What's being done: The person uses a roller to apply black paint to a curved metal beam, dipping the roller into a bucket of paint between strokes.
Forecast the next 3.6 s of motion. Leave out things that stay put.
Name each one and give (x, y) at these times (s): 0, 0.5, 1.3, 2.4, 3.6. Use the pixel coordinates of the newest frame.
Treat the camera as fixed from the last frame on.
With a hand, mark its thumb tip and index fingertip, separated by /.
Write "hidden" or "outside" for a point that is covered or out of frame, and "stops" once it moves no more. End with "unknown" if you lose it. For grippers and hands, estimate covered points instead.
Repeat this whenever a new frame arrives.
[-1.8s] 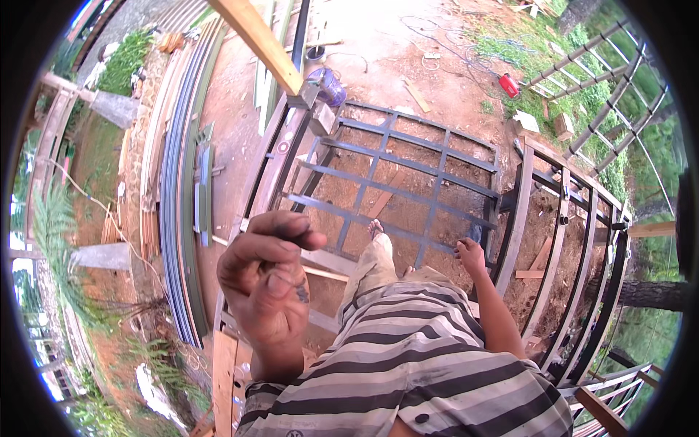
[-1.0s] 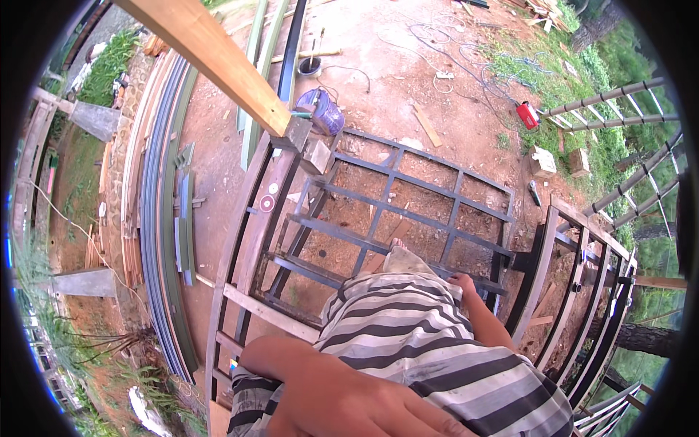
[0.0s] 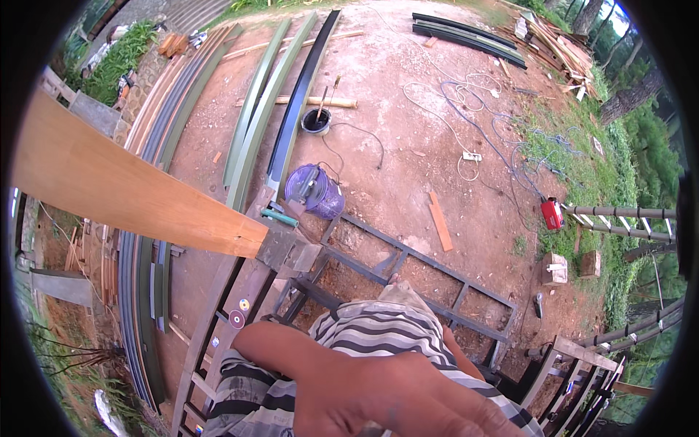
long-handled paint roller: (331, 98) (331, 98) (331, 98) (319, 106) (318, 104)
left hand: outside (381, 85)/(421, 60) (363, 20)/(363, 21) (357, 130)/(357, 135) (352, 133)/(353, 139)
right hand: (432, 330)/(435, 329) (453, 253)/(454, 254) (413, 111)/(414, 114) (330, 99)/(330, 101) (330, 93)/(331, 96)

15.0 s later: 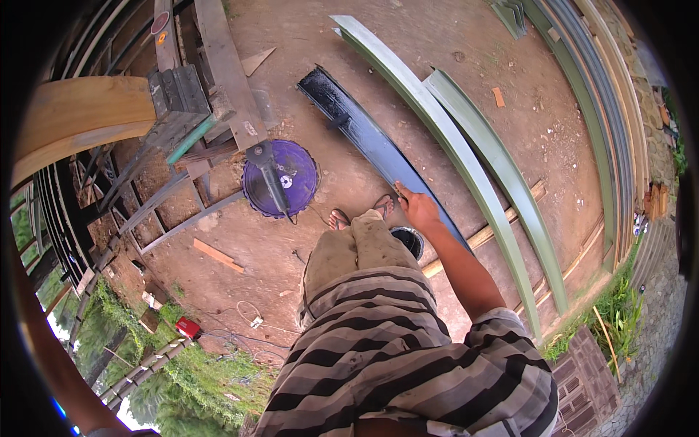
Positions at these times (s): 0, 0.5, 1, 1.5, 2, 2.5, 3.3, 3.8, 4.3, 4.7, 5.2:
long-handled paint roller: (369, 156) (403, 206) (338, 128) (357, 149) (356, 174) (353, 183) (322, 134) (325, 168) (313, 131) (319, 135) (323, 135)
right hand: (403, 202)/(399, 186) (436, 251)/(433, 237) (360, 168)/(359, 149) (381, 197)/(388, 194) (382, 229)/(385, 220) (382, 237)/(383, 226) (347, 180)/(345, 172) (356, 214)/(355, 202) (336, 171)/(336, 166) (341, 183)/(342, 175) (343, 183)/(342, 175)

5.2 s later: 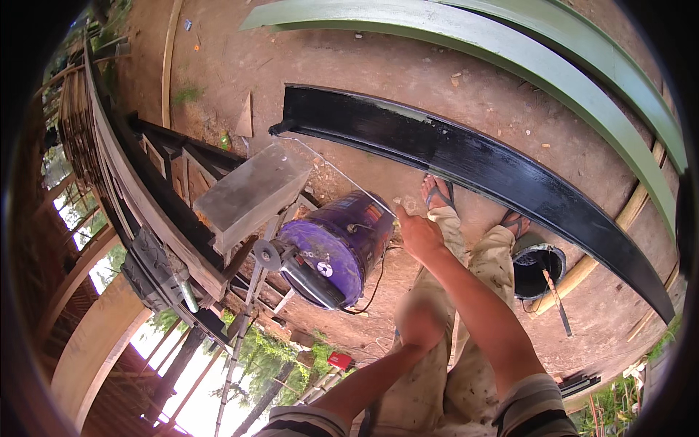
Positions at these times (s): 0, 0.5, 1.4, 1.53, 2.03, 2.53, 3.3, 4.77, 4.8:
long-handled paint roller: (344, 175) (499, 244) (513, 248) (552, 277) (542, 269) (541, 275) (544, 282) (543, 243) (547, 244)
left hand: (442, 320)/(425, 299) (435, 319)/(421, 297) (435, 319)/(423, 301) (434, 318)/(422, 299) (433, 318)/(423, 296) (434, 318)/(424, 295) (417, 288)/(407, 270) (484, 232)/(476, 214) (491, 234)/(484, 216)
right hand: (408, 228)/(403, 215) (542, 320)/(543, 306) (559, 313)/(560, 296) (581, 333)/(584, 321) (577, 327)/(580, 315) (572, 339)/(576, 330) (497, 296)/(486, 297) (478, 324)/(485, 309) (479, 324)/(486, 308)

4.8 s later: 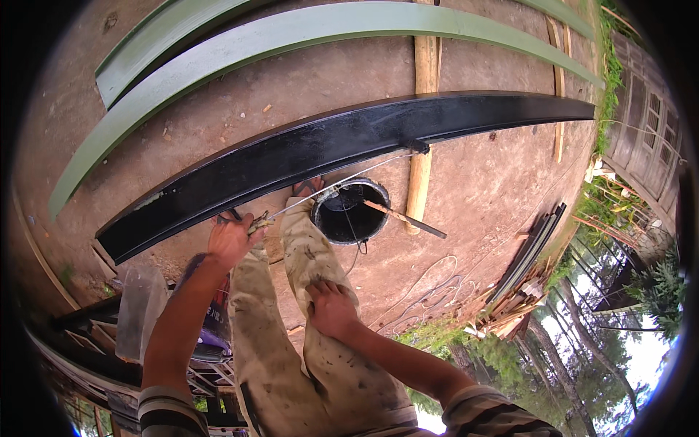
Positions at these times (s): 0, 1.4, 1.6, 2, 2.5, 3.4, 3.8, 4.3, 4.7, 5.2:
long-handled paint roller: (333, 186) (405, 157) (444, 149) (377, 180) (398, 224) (228, 213) (185, 217) (201, 209) (246, 193) (177, 225)
left hand: (261, 229)/(246, 220) (354, 186)/(331, 177) (407, 181)/(385, 169) (323, 252)/(309, 236) (261, 338)/(255, 322) (298, 343)/(289, 331) (315, 339)/(301, 327) (319, 336)/(305, 326) (317, 338)/(306, 329) (314, 338)/(302, 327)
right hand: (313, 304)/(310, 287) (326, 296)/(324, 279) (330, 294)/(331, 273) (343, 253)/(328, 250) (366, 280)/(354, 280) (307, 241)/(310, 231) (262, 226)/(266, 218) (284, 236)/(288, 227) (326, 246)/(334, 239) (248, 241)/(251, 232)

